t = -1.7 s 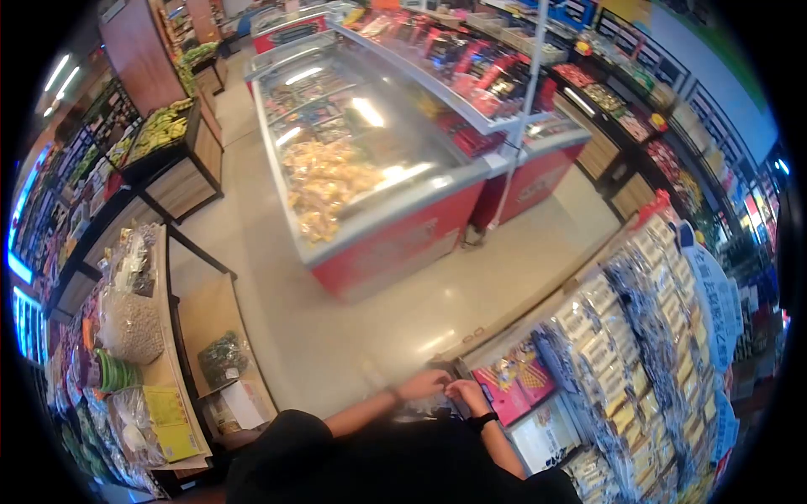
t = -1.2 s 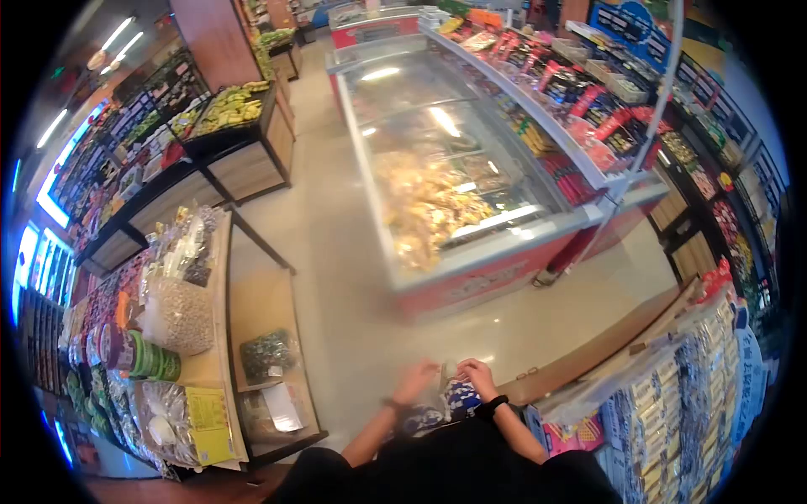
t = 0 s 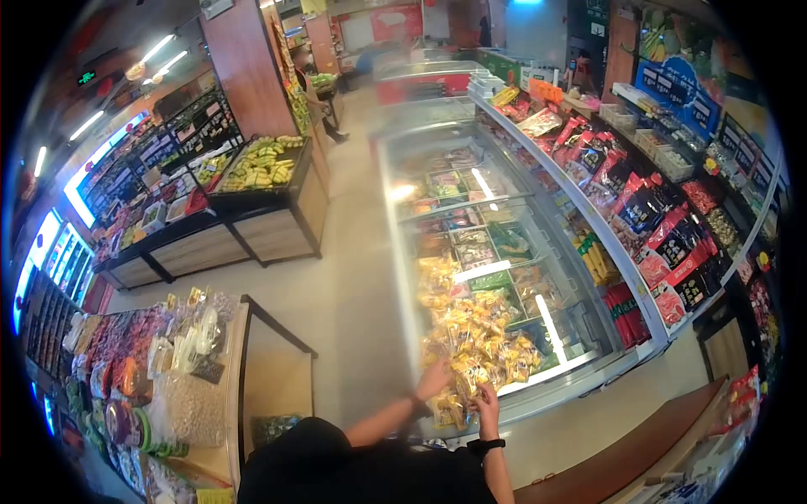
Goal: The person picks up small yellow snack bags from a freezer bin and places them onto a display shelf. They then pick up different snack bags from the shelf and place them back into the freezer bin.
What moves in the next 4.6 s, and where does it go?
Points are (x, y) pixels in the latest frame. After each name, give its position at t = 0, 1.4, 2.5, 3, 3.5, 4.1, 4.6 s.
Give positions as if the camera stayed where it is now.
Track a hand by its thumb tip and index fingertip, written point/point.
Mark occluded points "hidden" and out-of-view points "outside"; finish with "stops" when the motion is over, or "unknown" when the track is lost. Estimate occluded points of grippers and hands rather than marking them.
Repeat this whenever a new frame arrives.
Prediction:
small yellow snack bag: (468, 382) outside outside outside outside outside hidden
left hand: (451, 371)/(449, 358) outside outside outside outside outside outside
right hand: (476, 399)/(479, 385) outside outside outside outside outside outside

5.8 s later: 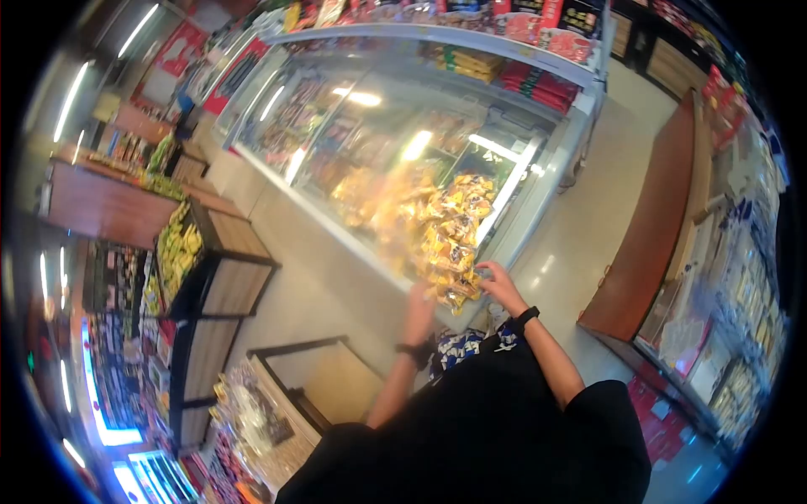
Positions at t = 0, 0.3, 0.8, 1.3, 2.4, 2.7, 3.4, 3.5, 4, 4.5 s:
small yellow snack bag: (451, 282) (451, 266) (461, 311) (546, 390) (681, 399) (690, 373) (706, 331) (705, 331) (699, 321) (699, 321)
left hand: (432, 295)/(430, 284) (430, 272)/(431, 265) (448, 304)/(452, 301) (543, 379)/(543, 374) (686, 405)/(696, 378) (691, 380)/(696, 352) (713, 360)/(717, 349) (713, 361)/(715, 350) (689, 380)/(682, 373) (579, 408)/(572, 400)
right hand: (480, 283)/(479, 268) (463, 287)/(465, 272) (472, 340)/(478, 331) (550, 415)/(554, 410) (678, 422)/(678, 417) (695, 391)/(694, 386) (711, 353)/(711, 341) (711, 355)/(710, 342) (678, 378)/(674, 376) (595, 380)/(590, 381)

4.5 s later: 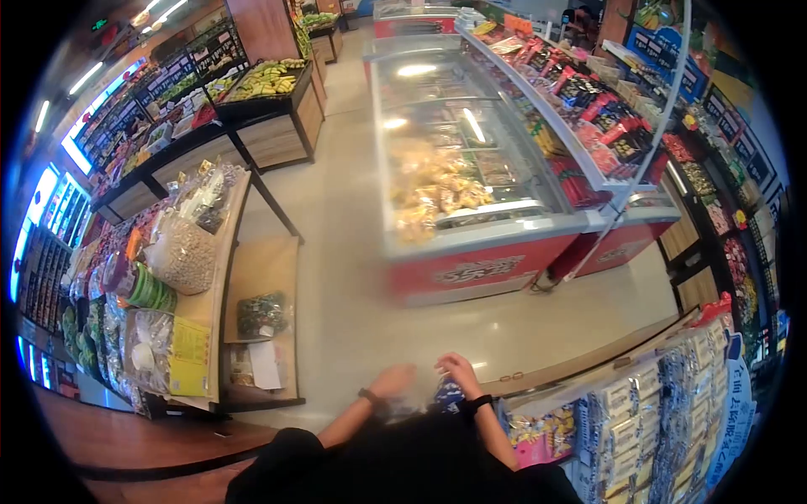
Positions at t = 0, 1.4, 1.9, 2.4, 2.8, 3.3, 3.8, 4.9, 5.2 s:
small yellow snack bag: hidden (412, 233) (404, 267) (417, 383) (422, 429) (481, 458) (522, 452) (547, 443) (547, 443)
left hand: (415, 374)/(414, 369) (410, 207)/(409, 207) (394, 253)/(402, 254) (416, 367)/(419, 364) (428, 421)/(438, 419) (492, 450)/(499, 446) (528, 446)/(529, 441) (538, 465)/(544, 454) (492, 430)/(495, 424)
right hand: (444, 363)/(440, 362) (420, 233)/(423, 234) (400, 272)/(402, 274) (400, 389)/(407, 395) (406, 439)/(412, 445) (468, 477)/(475, 479) (524, 476)/(531, 473) (539, 478)/(547, 469) (493, 440)/(492, 437)

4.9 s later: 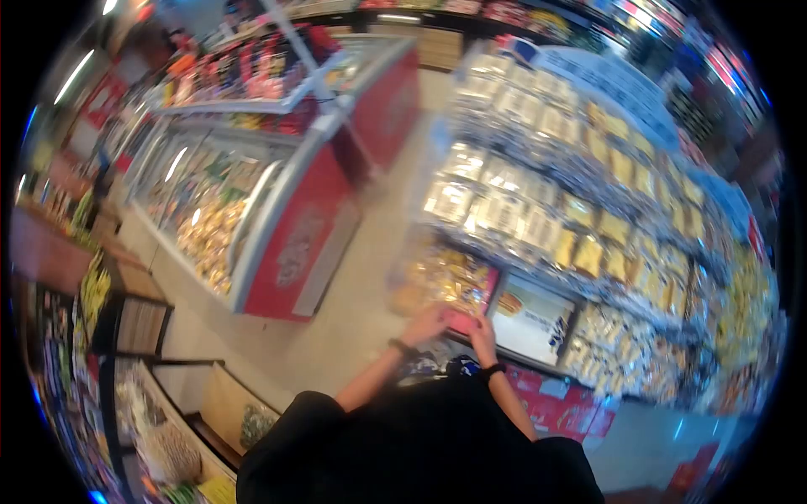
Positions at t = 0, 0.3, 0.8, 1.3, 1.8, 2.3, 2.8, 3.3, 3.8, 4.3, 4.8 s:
small yellow snack bag: hidden hidden hidden (227, 284) (227, 284) (227, 291) (234, 296) (279, 335) (355, 375) (434, 350) (450, 316)
left hand: (451, 320)/(450, 307) (385, 336)/(387, 329) (284, 354)/(287, 350) (245, 325)/(249, 323) (196, 269)/(197, 269) (209, 282)/(211, 281) (220, 287)/(220, 287) (261, 326)/(264, 326) (333, 364)/(342, 356) (410, 345)/(425, 325) (428, 326)/(434, 311)
right hand: (464, 328)/(463, 314) (415, 338)/(413, 336) (308, 342)/(308, 345) (248, 306)/(248, 309) (227, 285)/(227, 285) (225, 294)/(227, 293) (223, 300)/(227, 302) (279, 347)/(280, 348) (354, 395)/(352, 391) (433, 369)/(443, 364) (456, 332)/(467, 324)

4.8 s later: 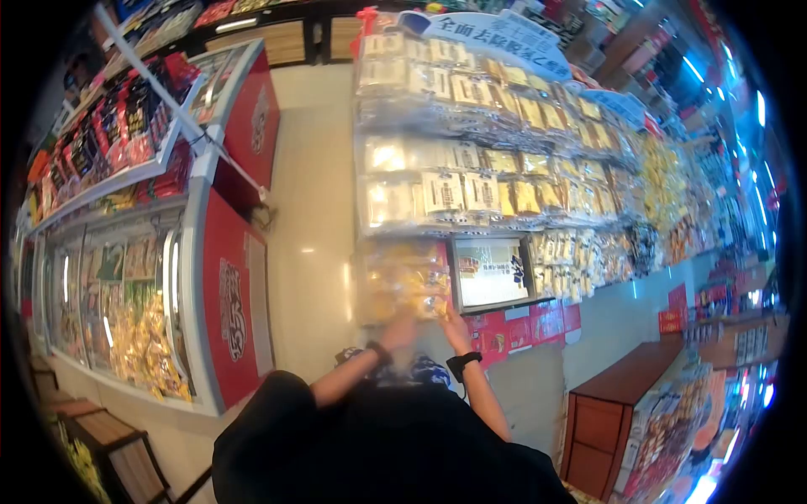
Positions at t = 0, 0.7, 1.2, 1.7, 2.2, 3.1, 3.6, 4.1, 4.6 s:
small yellow snack bag: hidden hidden hidden hidden hidden hidden hidden (134, 383) (167, 404)
left hand: (419, 327)/(414, 310) (439, 321)/(432, 305) (434, 332)/(440, 313) (410, 345)/(409, 332) (343, 427)/(347, 420) (218, 438)/(223, 433) (122, 394)/(117, 386) (130, 389)/(127, 382) (159, 408)/(158, 402)
right hand: (442, 318)/(446, 305) (459, 297)/(457, 281) (446, 296)/(441, 283) (435, 312)/(432, 305) (327, 388)/(324, 386) (206, 409)/(206, 406) (150, 386)/(146, 379) (147, 397)/(144, 385) (191, 433)/(194, 414)

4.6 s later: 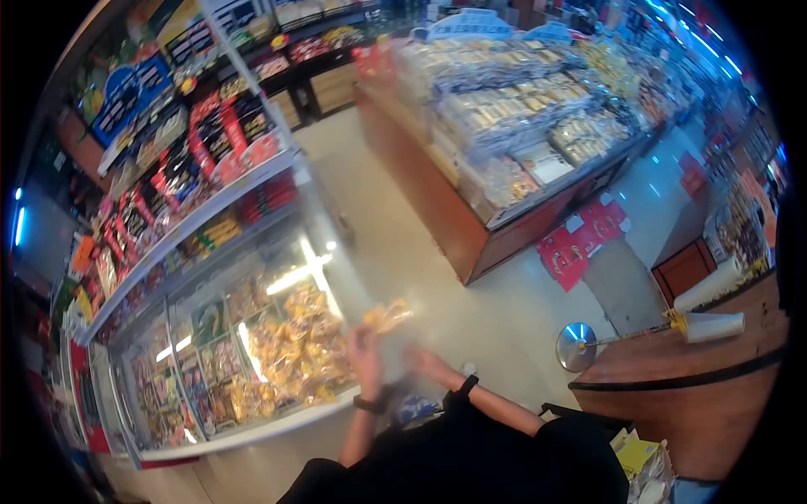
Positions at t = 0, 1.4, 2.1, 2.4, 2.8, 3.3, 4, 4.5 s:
small yellow snack bag: (386, 318) (554, 191) (509, 157) (495, 162) (492, 157) hidden hidden hidden
left hand: (374, 332)/(371, 328) (545, 189)/(546, 187) (522, 161)/(511, 155) (503, 162)/(492, 161) (500, 163)/(486, 155) (527, 192)/(520, 189) (509, 314)/(502, 316) (441, 356)/(436, 357)
right hand: (408, 367)/(401, 347) (569, 204)/(564, 197) (517, 162)/(508, 159) (501, 163)/(490, 160) (504, 160)/(491, 151) (522, 185)/(518, 188) (498, 277)/(497, 282) (405, 303)/(402, 310)

